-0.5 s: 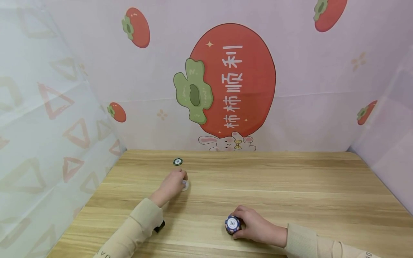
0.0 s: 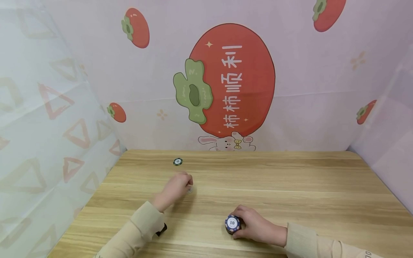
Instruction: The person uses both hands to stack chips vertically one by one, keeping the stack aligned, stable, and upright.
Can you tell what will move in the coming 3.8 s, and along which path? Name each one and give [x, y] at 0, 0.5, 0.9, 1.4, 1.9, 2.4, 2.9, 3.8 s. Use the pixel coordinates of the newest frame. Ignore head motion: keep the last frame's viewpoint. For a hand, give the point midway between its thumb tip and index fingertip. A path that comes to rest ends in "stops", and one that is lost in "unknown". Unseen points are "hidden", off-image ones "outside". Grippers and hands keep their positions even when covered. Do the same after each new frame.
white poker chip marked 50: [190, 188] [199, 196] [206, 199] [214, 207] [221, 212] [225, 216] [230, 221] [232, 222]
left hand: [187, 187] [198, 194] [205, 198] [212, 203] [218, 209] [221, 213] [225, 218] [225, 212]

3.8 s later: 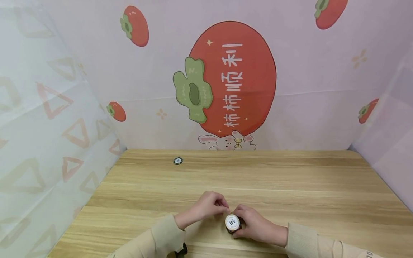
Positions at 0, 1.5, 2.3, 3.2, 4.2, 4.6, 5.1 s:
green poker chip marked 20: [178, 161] [178, 161] [178, 161] [181, 161] [180, 165] [182, 166] [188, 172]
left hand: [225, 212] [192, 171] [181, 161] [179, 162] [177, 165] [179, 166] [186, 171]

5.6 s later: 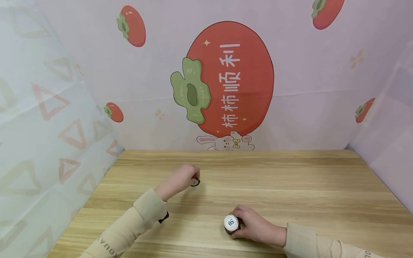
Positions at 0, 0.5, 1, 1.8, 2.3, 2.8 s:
green poker chip marked 20: [195, 182] [204, 195] [214, 203] [223, 215] [228, 221] [231, 222]
left hand: [194, 182] [204, 194] [212, 201] [220, 212] [224, 217] [226, 218]

